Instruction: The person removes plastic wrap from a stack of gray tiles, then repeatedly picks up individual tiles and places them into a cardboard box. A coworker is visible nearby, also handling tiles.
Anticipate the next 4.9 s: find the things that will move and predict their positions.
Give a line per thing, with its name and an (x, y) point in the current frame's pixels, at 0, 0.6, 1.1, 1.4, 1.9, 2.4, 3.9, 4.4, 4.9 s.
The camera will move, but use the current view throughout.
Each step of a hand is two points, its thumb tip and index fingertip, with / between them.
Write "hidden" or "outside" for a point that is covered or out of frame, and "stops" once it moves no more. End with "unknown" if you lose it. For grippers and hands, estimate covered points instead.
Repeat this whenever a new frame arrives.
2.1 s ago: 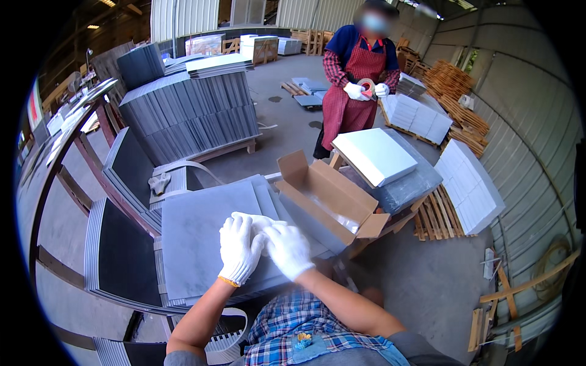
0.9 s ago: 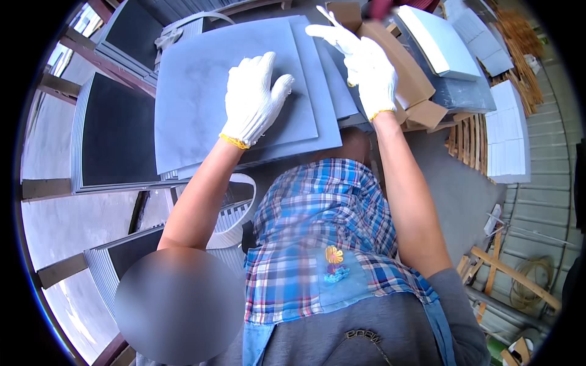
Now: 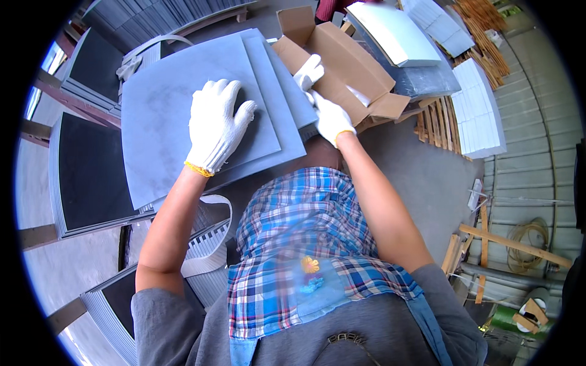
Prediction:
loose white work glove: (309, 74) (303, 79) (307, 92) stops
flat white tile box: (392, 34) (392, 34) (392, 34) (392, 34) (392, 34) (392, 34) (393, 41) (421, 25) (458, 12)
left hand: (250, 103)/(238, 87) (248, 125)/(246, 94) (230, 144)/(216, 111) (248, 145)/(233, 108) (241, 143)/(234, 113) (315, 80)/(306, 79) (365, 56)/(364, 68) (439, 22)/(438, 34) (462, 22)/(458, 31)
right hand: (315, 108)/(311, 95) (310, 121)/(306, 106) (340, 140)/(339, 142) (400, 120)/(389, 110) unknown

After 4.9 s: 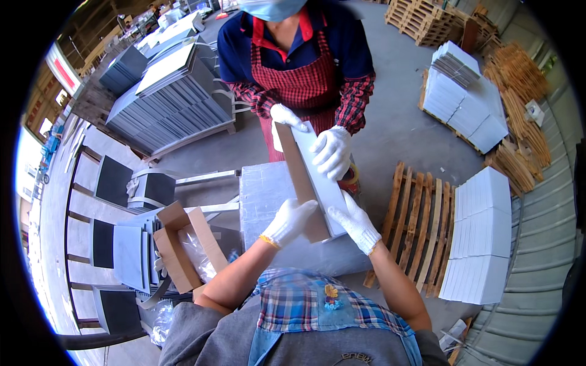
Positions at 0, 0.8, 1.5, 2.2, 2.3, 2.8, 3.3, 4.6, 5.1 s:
flat white tile box: (311, 181) (315, 191) (313, 181) (325, 187) stops
left hand: (313, 202)/(310, 217) (339, 204)/(335, 198) (334, 180)/(330, 164) (322, 150)/(306, 139) (322, 149)/(304, 140) (322, 151)/(305, 140) (321, 149)/(304, 140) (321, 148)/(303, 138) (317, 144)/(303, 138)
right hand: (331, 206)/(337, 189) (353, 215)/(348, 208) (322, 226)/(351, 203) (323, 232)/(359, 220) (323, 231)/(354, 221) (322, 231)/(349, 223) stops

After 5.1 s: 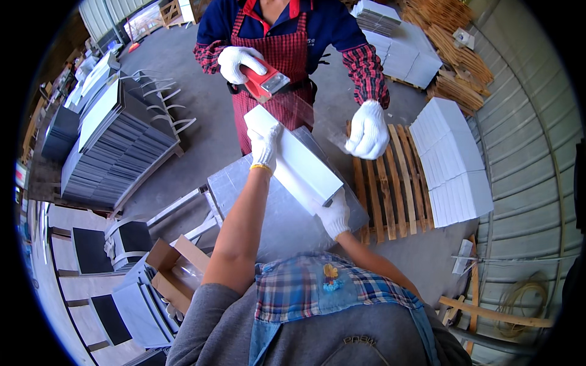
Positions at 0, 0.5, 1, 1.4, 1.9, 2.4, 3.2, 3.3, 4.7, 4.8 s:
flat white tile box: (293, 160) (293, 161) (295, 160) (297, 158) (299, 159) (286, 155) (287, 155) (296, 158) (314, 154) (314, 156)
left hand: (275, 124)/(259, 124) (266, 124)/(260, 124) (264, 125)/(259, 123) (263, 125)/(261, 124) (260, 130)/(257, 126) (346, 184)/(336, 177) (328, 143)/(320, 138) (375, 173)/(369, 161) (295, 204)/(306, 195) (290, 208)/(300, 198)
right hand: (309, 201)/(331, 186) (307, 203)/(326, 197) (311, 204)/(349, 182) (307, 189)/(342, 175) (308, 188)/(338, 176) (318, 186)/(336, 177) (311, 188)/(326, 166) (313, 189)/(328, 168) (350, 159)/(359, 145) (354, 159)/(361, 150)

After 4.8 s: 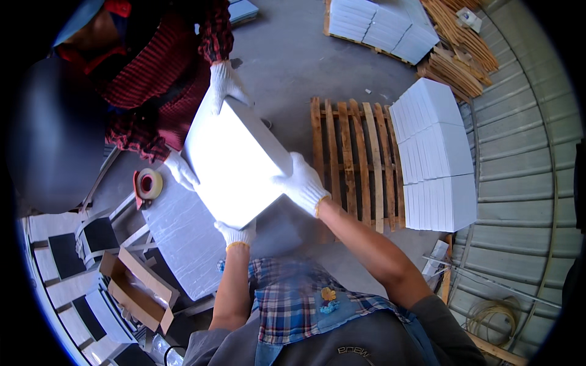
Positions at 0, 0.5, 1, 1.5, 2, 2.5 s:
flat white tile box: (234, 162) (242, 173) (238, 172) (292, 136) (354, 110) (370, 119)
left hand: (216, 218)/(230, 205) (202, 225)/(216, 213) (199, 231)/(211, 224) (241, 174)/(251, 179) (327, 123)/(317, 133) (357, 124)/(352, 131)
right hand: (270, 179)/(289, 160) (283, 174)/(288, 184) (287, 167)/(284, 176) (335, 139)/(330, 152) (386, 118)/(380, 127) (394, 131)/(387, 137)

